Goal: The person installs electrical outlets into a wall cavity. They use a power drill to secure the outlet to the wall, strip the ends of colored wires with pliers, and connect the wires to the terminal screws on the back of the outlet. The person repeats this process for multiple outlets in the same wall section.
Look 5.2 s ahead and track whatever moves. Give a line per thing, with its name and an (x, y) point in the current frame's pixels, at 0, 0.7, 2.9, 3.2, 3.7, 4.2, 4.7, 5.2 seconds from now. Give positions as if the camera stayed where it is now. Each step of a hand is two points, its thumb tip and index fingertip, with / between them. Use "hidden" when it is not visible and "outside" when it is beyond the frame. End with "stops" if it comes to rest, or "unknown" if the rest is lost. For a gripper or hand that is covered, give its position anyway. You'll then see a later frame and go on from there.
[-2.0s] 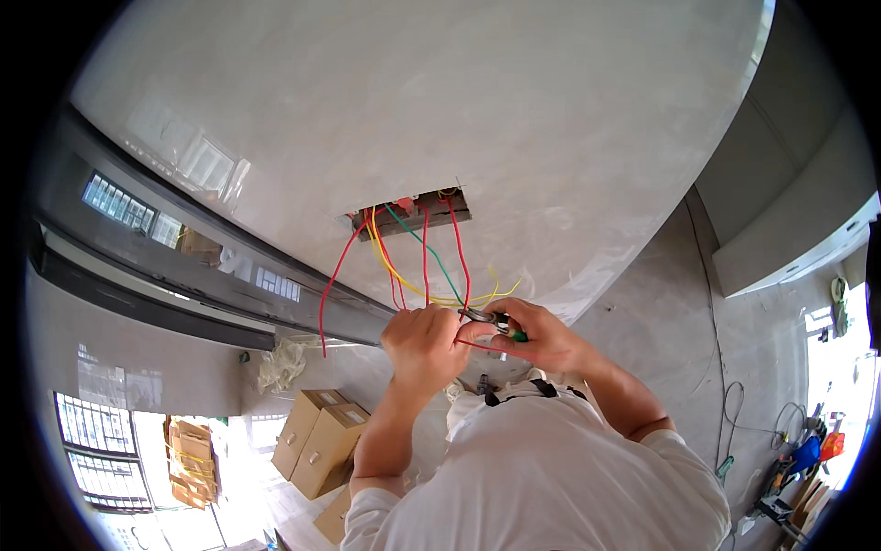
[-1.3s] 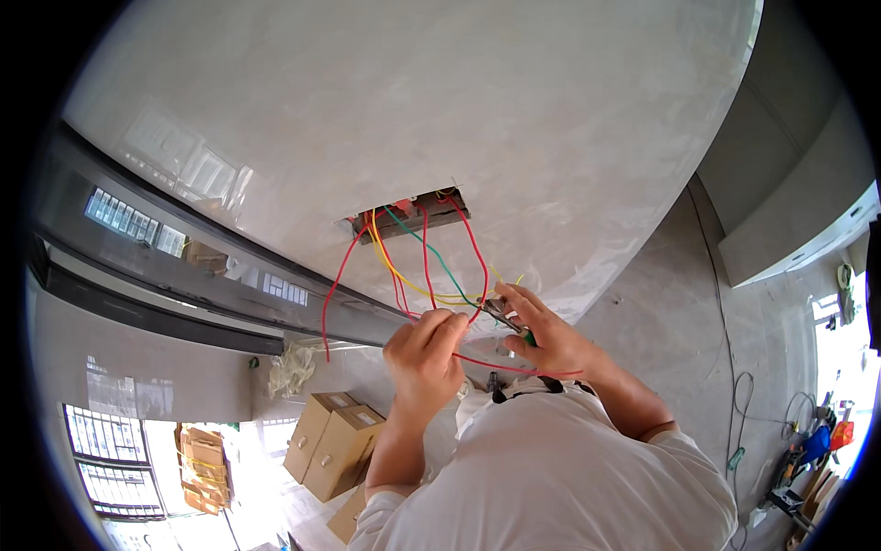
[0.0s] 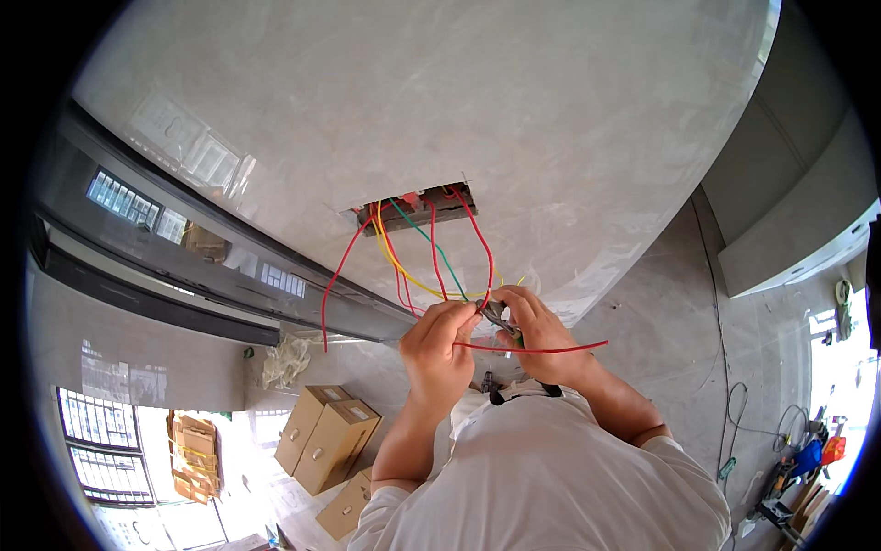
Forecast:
green-handled pliers: (504, 324) (502, 328) (463, 365) (460, 359) (453, 356) (456, 349) (508, 308) (505, 318)
short red wire piece: (512, 350) (507, 346) (491, 326) (474, 344) (447, 362) (458, 367) (486, 367) (485, 308)
red wire lead: (487, 251) (484, 253) (476, 253) (472, 248) (456, 246) (458, 245) (471, 250) (485, 254)
left hand: (473, 315)/(469, 305) (482, 326)/(465, 316) (472, 335)/(466, 316) (470, 328)/(457, 322) (458, 323)/(439, 329) (458, 321)/(442, 326) (469, 326)/(456, 319) (466, 330)/(470, 316)
right hand: (502, 338)/(498, 293) (501, 338)/(497, 307) (478, 335)/(470, 326) (475, 328)/(468, 322) (462, 323)/(453, 314) (466, 320)/(462, 311) (497, 332)/(515, 301) (489, 315)/(492, 313)

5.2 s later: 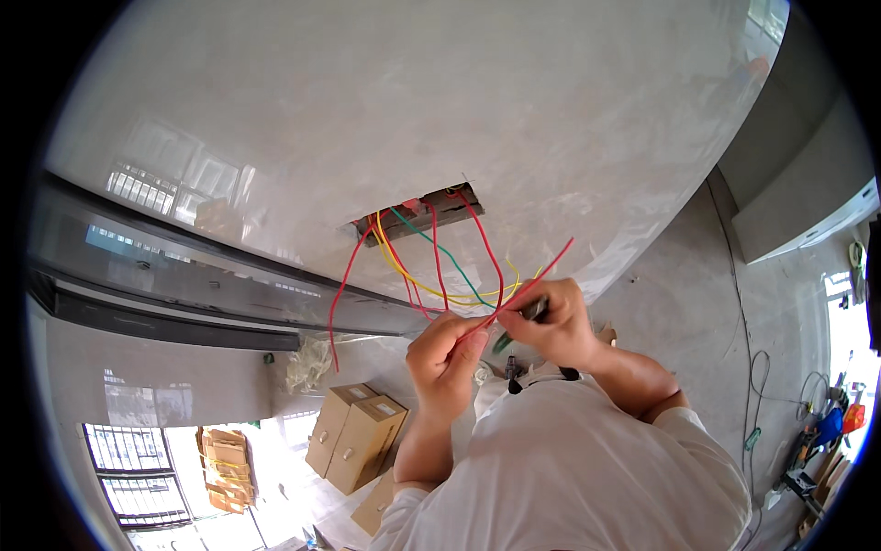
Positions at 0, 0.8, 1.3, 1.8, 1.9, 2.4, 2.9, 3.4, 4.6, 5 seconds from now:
green-handled pliers: (520, 320) (612, 310) (517, 333) (532, 306) (526, 302) (627, 355) (533, 331) (543, 328) (548, 310) (556, 301)
short red wire piece: (498, 311) (458, 286) (437, 292) (441, 293) (436, 292) (479, 295) (510, 303) (518, 295) (495, 272) (476, 270)
red wire lead: (493, 256) (485, 257) (485, 259) (494, 251) (485, 244) (493, 248) (495, 245) (483, 250) (462, 245) (458, 248)
red wire lead: (438, 262) (438, 262) (438, 262) (438, 262) (438, 262) (438, 262) (442, 258) (459, 246) (452, 245) (448, 247)
left hand: (481, 335)/(483, 320) (468, 338)/(474, 316) (467, 333)/(460, 301) (481, 326)/(477, 299) (479, 328)/(474, 301) (488, 334)/(490, 315) (486, 330)/(495, 312) (499, 314)/(514, 301) (490, 308)/(488, 296) (489, 309)/(484, 298)
right hand: (503, 317)/(507, 315) (621, 289)/(616, 292) (487, 320)/(483, 320) (498, 304)/(496, 301) (512, 291)/(506, 286) (621, 322)/(614, 329) (509, 323)/(513, 295) (520, 312)/(518, 292) (526, 317)/(513, 301) (521, 305)/(515, 289)

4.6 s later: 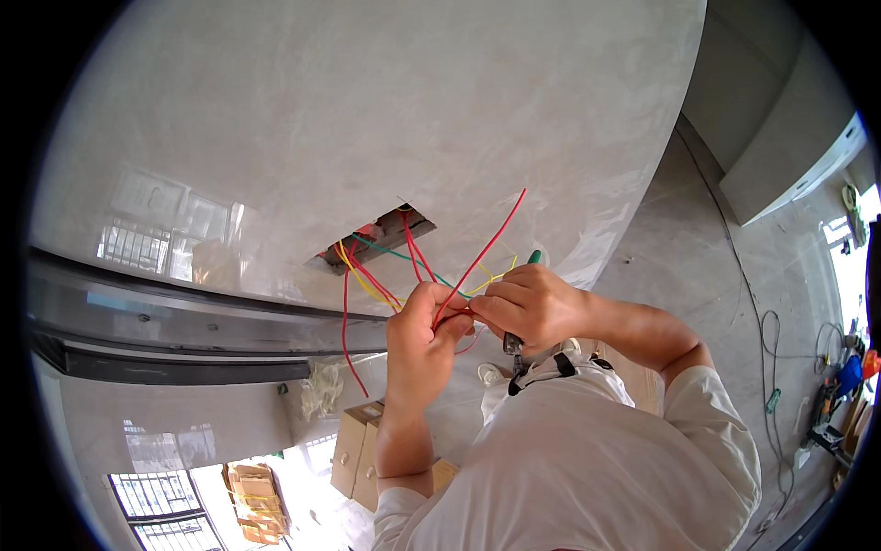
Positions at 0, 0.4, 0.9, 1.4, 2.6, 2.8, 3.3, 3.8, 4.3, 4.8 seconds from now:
green-handled pliers: (520, 311) (525, 301) (510, 307) (515, 303) (574, 341) (571, 352) (497, 320) (511, 284) (556, 306) (532, 377)
short red wire piece: (461, 281) (442, 282) (438, 277) (449, 286) (338, 400) (322, 399) (346, 356) (392, 366) (355, 358) (455, 417)
red wire lead: (423, 260) (419, 264) (420, 261) (421, 262) (458, 248) (458, 248) (451, 246) (463, 234) (466, 251) (466, 251)
red wire lead: (414, 262) (410, 264) (414, 261) (410, 264) (444, 267) (444, 267) (434, 261) (450, 237) (450, 252) (450, 252)
long red wire lead: (344, 324) (344, 324) (344, 324) (344, 324) (344, 324) (344, 324) (332, 322) (375, 309) (401, 339) (401, 339)
left hand: (462, 317)/(457, 306) (460, 318)/(453, 309) (462, 312)/(457, 303) (460, 321)/(456, 313) (361, 417)/(365, 404) (342, 405)/(346, 395) (387, 349)/(380, 335) (411, 369)/(406, 361) (361, 375)/(362, 363) (446, 442)/(447, 430)
right hand: (501, 320)/(482, 308) (493, 310)/(481, 296) (490, 304)/(484, 307) (479, 315)/(484, 323) (555, 299)/(550, 314) (554, 349)/(553, 350) (493, 295)/(485, 268) (484, 274)/(493, 279) (520, 307)/(528, 295) (514, 397)/(517, 386)

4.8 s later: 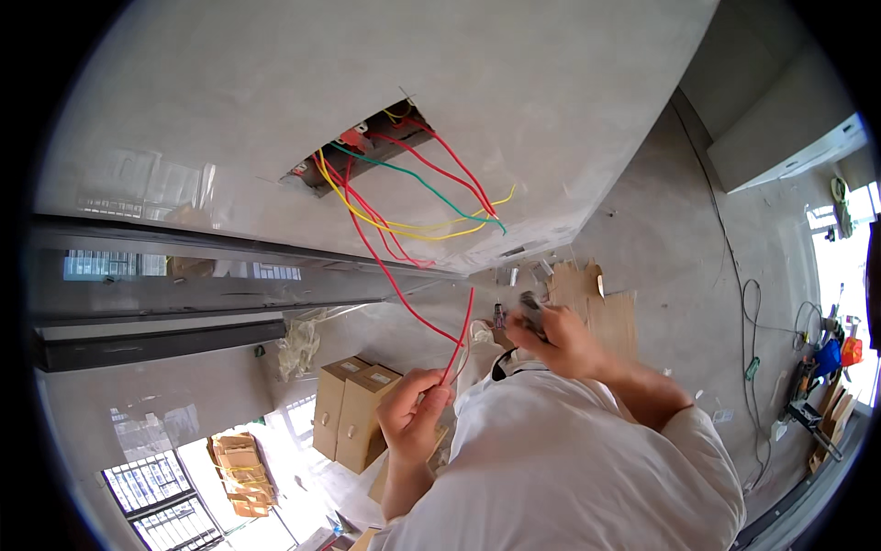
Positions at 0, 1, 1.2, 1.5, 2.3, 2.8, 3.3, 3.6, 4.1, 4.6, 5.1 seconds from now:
green-handled pliers: (533, 315) (483, 344) (488, 346) (487, 348) (532, 349) (528, 355) (532, 321) (515, 357) (509, 348) (487, 418) (553, 362)
short red wire piece: (452, 361) (446, 355) (450, 355) (454, 352) (487, 348) (480, 350) (486, 348) (472, 353) (458, 348) (452, 376) (499, 325)
left hand: (442, 390)/(443, 376) (446, 359)/(445, 357) (448, 359)/(447, 356) (472, 362)/(446, 360) (483, 351)/(491, 342) (476, 356)/(479, 348) (474, 353)/(478, 352) (469, 357)/(468, 356) (452, 364)/(456, 365) (452, 382)/(454, 381) (513, 370)/(526, 364)
right hand: (514, 338)/(516, 326) (495, 342)/(486, 317) (497, 346)/(492, 322) (490, 358)/(492, 338) (509, 350)/(514, 338) (516, 358)/(518, 341) (507, 351)/(512, 352) (509, 360)/(509, 345) (485, 364)/(487, 366) (485, 392)/(483, 390) (538, 361)/(543, 371)

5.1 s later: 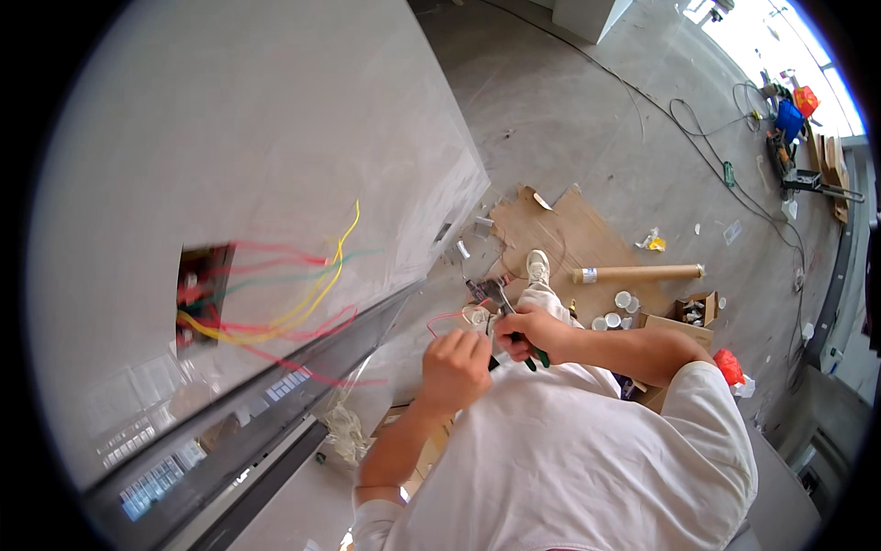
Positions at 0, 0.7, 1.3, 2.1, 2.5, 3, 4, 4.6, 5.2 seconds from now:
green-handled pliers: (513, 320) (525, 248) (518, 232) stops
long looped red wire: hidden (464, 259) (468, 239) (474, 237) (477, 252) stops
gray square outlet: hidden (479, 226) (479, 226) (475, 225) (484, 226) (484, 234) (497, 232) (509, 250) (505, 255)
clear plastic wrapper: hidden (479, 226) (479, 226) (475, 224) (484, 225) (484, 233) (497, 226) (508, 243) (504, 249)
left hand: (478, 355)/(485, 343) (460, 302)/(460, 302) (455, 262)/(442, 267) (481, 235)/(464, 227) (484, 242)/(483, 241) (474, 241)/(468, 237) (489, 252)/(488, 251) (510, 270)/(513, 271) (511, 274)/(511, 276)
right hand: (498, 330)/(509, 335) (525, 257)/(530, 256) (496, 233)/(495, 227) (487, 232)/(489, 232) (484, 231)/(487, 228) (501, 246)/(501, 243) (508, 258)/(513, 252) (517, 266)/(518, 262) (519, 273)/(519, 270)

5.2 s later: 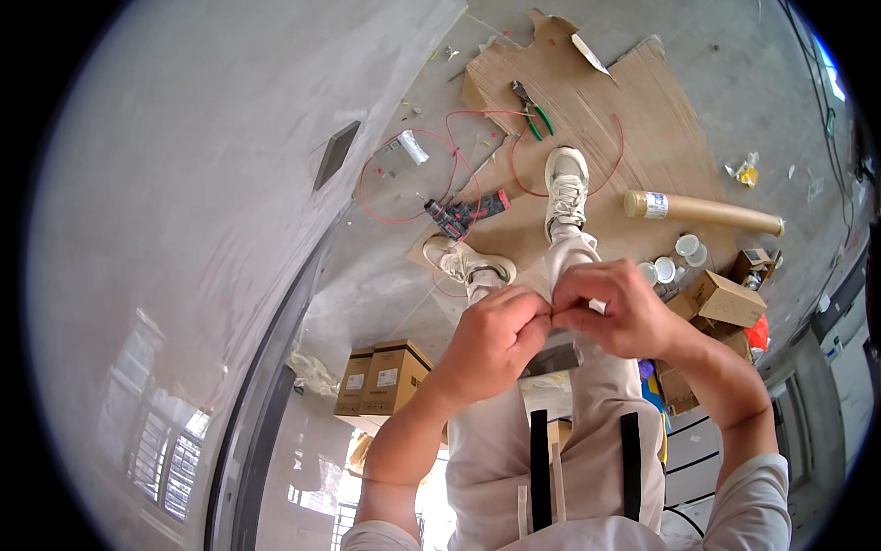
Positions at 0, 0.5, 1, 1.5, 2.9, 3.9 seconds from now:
gray square outlet: (548, 350) (515, 343) (505, 229) (419, 196) (442, 284) hidden
clear plastic wrapper: (548, 344) (505, 332) (444, 234) (440, 210) (464, 78) (464, 78)
black and red cordless drill: (464, 215) (464, 215) (464, 215) (464, 215) (464, 215) (578, 359)
left hand: (542, 318)/(542, 318) (482, 290)/(492, 301) (421, 225)/(431, 222) (418, 188)/(414, 178) (434, 271)/(432, 266) unknown
right hand: (567, 321)/(569, 312) (543, 330)/(541, 322) (537, 172)/(538, 178) (480, 231)/(484, 228) (503, 256)/(496, 224) (565, 386)/(565, 367)

